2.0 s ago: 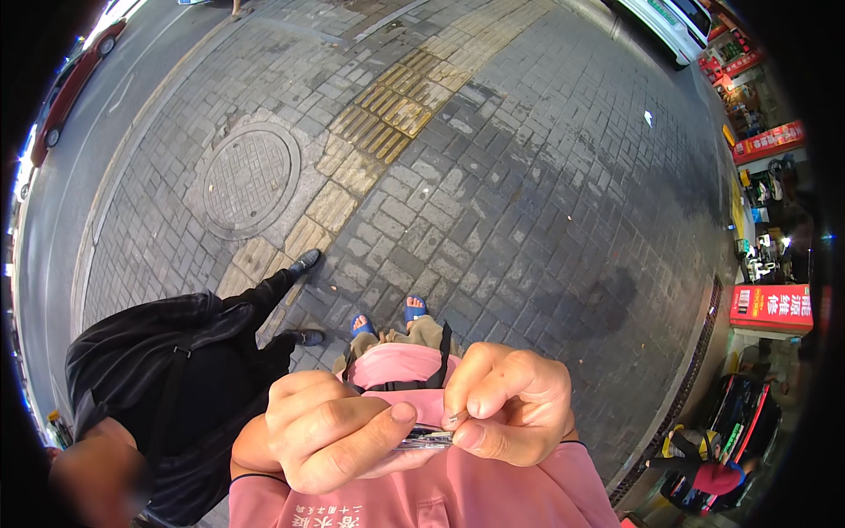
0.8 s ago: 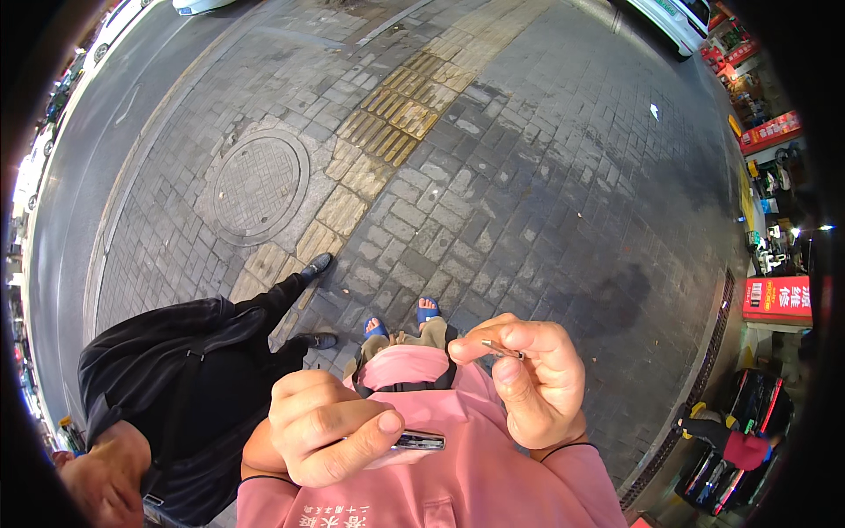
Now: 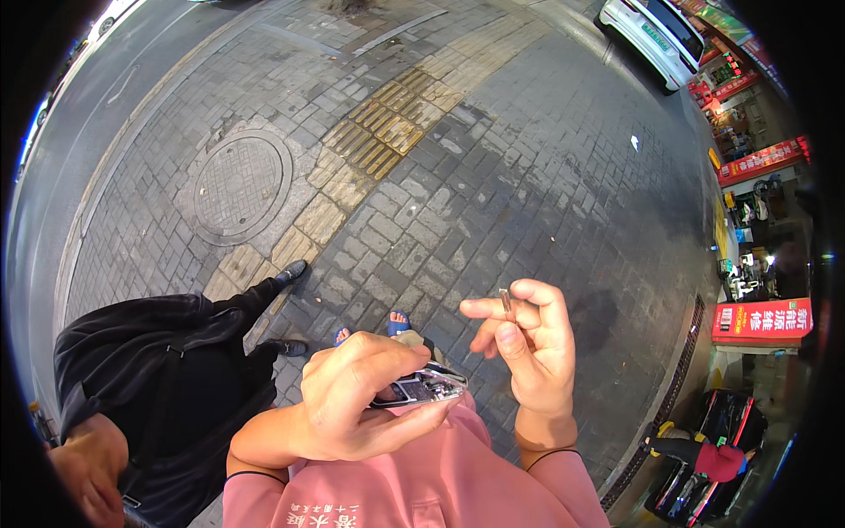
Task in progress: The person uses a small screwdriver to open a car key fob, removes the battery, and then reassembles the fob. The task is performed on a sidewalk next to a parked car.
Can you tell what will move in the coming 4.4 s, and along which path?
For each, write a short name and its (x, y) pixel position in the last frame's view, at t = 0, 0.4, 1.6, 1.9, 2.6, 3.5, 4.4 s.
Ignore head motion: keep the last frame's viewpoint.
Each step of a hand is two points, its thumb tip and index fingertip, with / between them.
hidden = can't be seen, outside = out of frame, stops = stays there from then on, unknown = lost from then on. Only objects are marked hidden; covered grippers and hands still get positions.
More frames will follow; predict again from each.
black and silver car key fob: (415, 388) (406, 401) (396, 390) (396, 385) (398, 403) (407, 422) (402, 428)
small metal key blade: (507, 305) (457, 392) (443, 373) (437, 364) (431, 384) (433, 404) (432, 411)
left hand: (448, 395)/(419, 354) (434, 411)/(423, 369) (426, 409)/(407, 362) (423, 401)/(402, 358) (426, 424)/(410, 378) (439, 433)/(417, 395) (421, 431)/(412, 400)
right hand: (503, 329)/(498, 302) (469, 408)/(476, 381) (461, 376)/(437, 354) (463, 370)/(446, 365) (445, 388)/(425, 378) (449, 427)/(434, 404) (447, 437)/(436, 415)

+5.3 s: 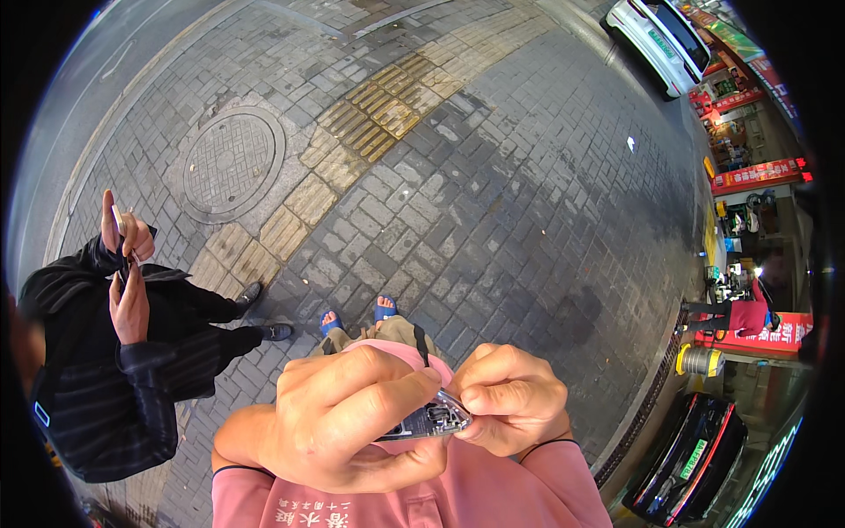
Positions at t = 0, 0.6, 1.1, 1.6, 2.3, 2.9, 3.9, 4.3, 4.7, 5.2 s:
black and silver car key fob: (421, 421) (429, 429) (431, 428) (429, 425) (424, 418) (424, 402) (431, 407) (434, 412) (434, 418) (451, 427)
small metal key blade: (450, 401) (455, 410) (459, 407) (458, 406) (458, 397) (460, 379) (467, 387) (469, 391) (470, 398) (468, 411)
left hand: (428, 423)/(431, 384) (444, 431)/(439, 393) (438, 422)/(439, 389) (435, 424)/(434, 390) (427, 423)/(439, 381) (436, 415)/(440, 364) (454, 425)/(446, 375) (455, 432)/(452, 382) (456, 428)/(453, 387) (441, 427)/(448, 396)
right hand: (448, 433)/(454, 401) (452, 442)/(462, 416) (475, 429)/(464, 402) (476, 425)/(472, 398) (473, 403)/(481, 398) (477, 393)/(490, 395) (483, 390)/(504, 402) (487, 393)/(508, 404) (485, 401)/(494, 408) (479, 422)/(482, 405)

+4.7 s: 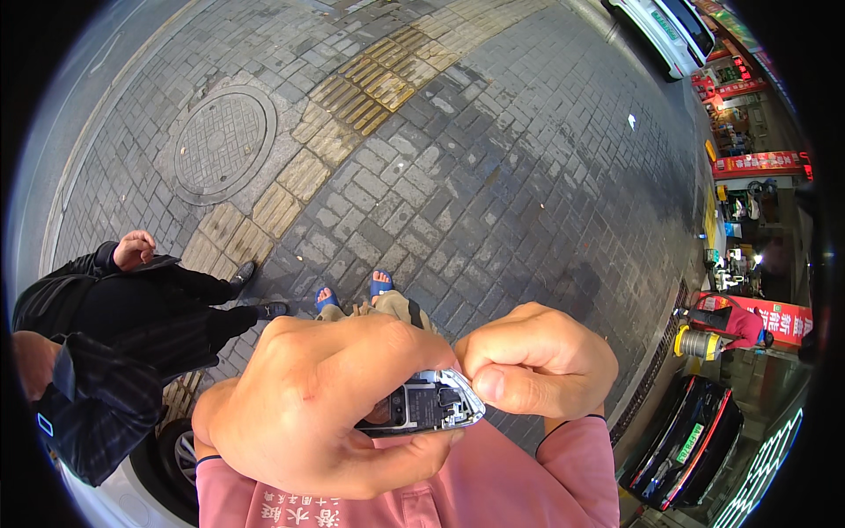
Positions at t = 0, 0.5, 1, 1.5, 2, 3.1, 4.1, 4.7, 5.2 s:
black and silver car key fob: (417, 407) (437, 416) (428, 427) (425, 431) (424, 437) (418, 439) (417, 430) (424, 374) (357, 280)
small metal key blade: (459, 381) (457, 397) (458, 407) (456, 403) (455, 414) (461, 415) (456, 409) hidden hidden
left hand: (444, 417)/(438, 371) (427, 414)/(433, 381) (440, 435)/(422, 395) (429, 431)/(441, 388) (433, 433)/(443, 400) (433, 434)/(440, 400) (439, 434)/(446, 396) (456, 390)/(461, 323) (363, 300)/(370, 278)
right hand: (476, 386)/(487, 393) (470, 409)/(473, 389) (484, 410)/(485, 400) (476, 412)/(479, 407) (470, 423)/(504, 421) (477, 424)/(495, 421) (474, 425)/(476, 411) (479, 365)/(467, 324) (398, 275)/(395, 243)

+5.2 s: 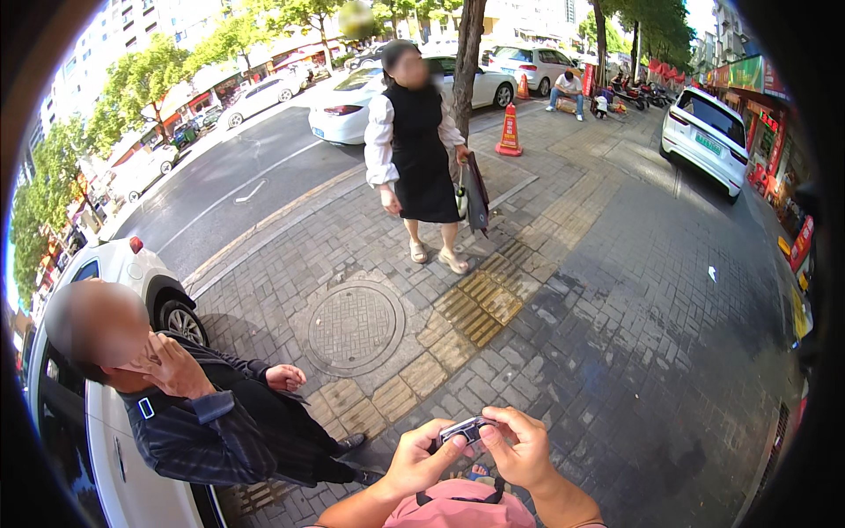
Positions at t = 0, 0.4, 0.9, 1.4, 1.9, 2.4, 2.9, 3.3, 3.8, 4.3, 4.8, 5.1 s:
black and silver car key fob: (461, 432) (430, 425) (432, 433) (404, 386) (408, 326) (407, 341) (419, 382) (438, 402) (441, 401) (441, 393) (437, 384) (436, 376)
black key fob cover: hidden hidden hidden hidden (451, 375) (508, 377) (523, 375) (496, 350) (497, 354) (498, 340) (498, 324) (499, 318)
left hand: (462, 441)/(468, 434) (428, 430)/(438, 423) (418, 440)/(444, 436) (376, 369)/(430, 379) (370, 314)/(429, 313) (363, 329)/(442, 324) (387, 355)/(470, 367) (407, 370)/(491, 397) (410, 351)/(488, 421) (407, 337)/(492, 409) (410, 337)/(488, 398) (412, 329)/(493, 392)
right hand: (482, 430)/(483, 415) (451, 413)/(448, 400) (447, 402)/(442, 402) (448, 409)/(456, 385) (455, 386)/(455, 366) (531, 365)/(517, 369) (531, 359)/(524, 353) (482, 367)/(463, 347) (471, 385)/(445, 361) (469, 372)/(445, 350) (465, 354)/(447, 337) (469, 347)/(445, 322)

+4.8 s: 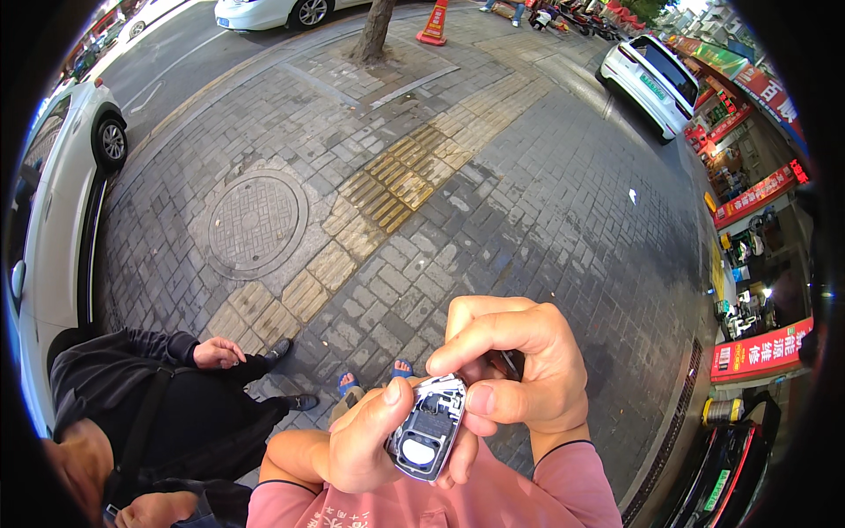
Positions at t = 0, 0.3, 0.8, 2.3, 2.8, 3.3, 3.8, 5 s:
black and silver car key fob: (426, 428) (427, 422) (427, 423) (429, 432) (410, 381) (433, 350) (433, 374) (424, 364)
black key fob cover: (507, 364) (508, 356) (514, 353) (508, 358) (462, 343) (508, 379) hidden hidden
left hand: (382, 370)/(482, 427) (384, 361)/(488, 424) (380, 352)/(488, 429) (402, 386)/(478, 418) (389, 332)/(427, 361) (401, 362)/(437, 324) (420, 396)/(441, 329) (426, 379)/(446, 333)
right hand: (471, 414)/(433, 369) (467, 390)/(433, 359) (465, 389)/(436, 355) (460, 404)/(458, 395) (423, 361)/(421, 351) (464, 372)/(473, 336) (460, 397)/(443, 413) (450, 405)/(430, 405)

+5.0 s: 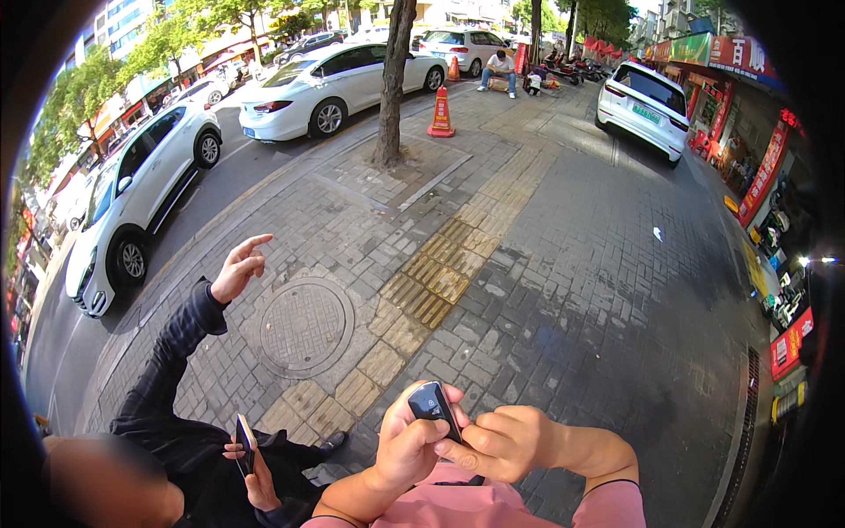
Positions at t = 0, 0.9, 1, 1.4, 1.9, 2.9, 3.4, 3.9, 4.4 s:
black and silver car key fob: (436, 414) (445, 414) (443, 410) (450, 421) (446, 433) (455, 492) (455, 494) (460, 498) (465, 504)
small metal key blade: hidden hidden hidden hidden hidden (480, 473) (482, 475) (494, 475) (497, 480)
black key fob cover: hidden (499, 416) (500, 399) hidden hidden hidden hidden (537, 471) (533, 474)
left hand: (438, 426)/(452, 392) (443, 418)/(440, 379) (450, 419)/(447, 393) (459, 419)/(460, 413) (453, 428)/(460, 412) (466, 503)/(468, 465) (470, 505)/(467, 467) (476, 509)/(469, 470) (481, 516)/(476, 477)
right hand: (459, 445)/(439, 442) (460, 417)/(456, 400) (464, 406)/(455, 390) (475, 420)/(481, 419) (474, 423)/(484, 426) (484, 474)/(502, 477) (485, 467)/(500, 477) (500, 491)/(492, 465) (504, 499)/(492, 472)

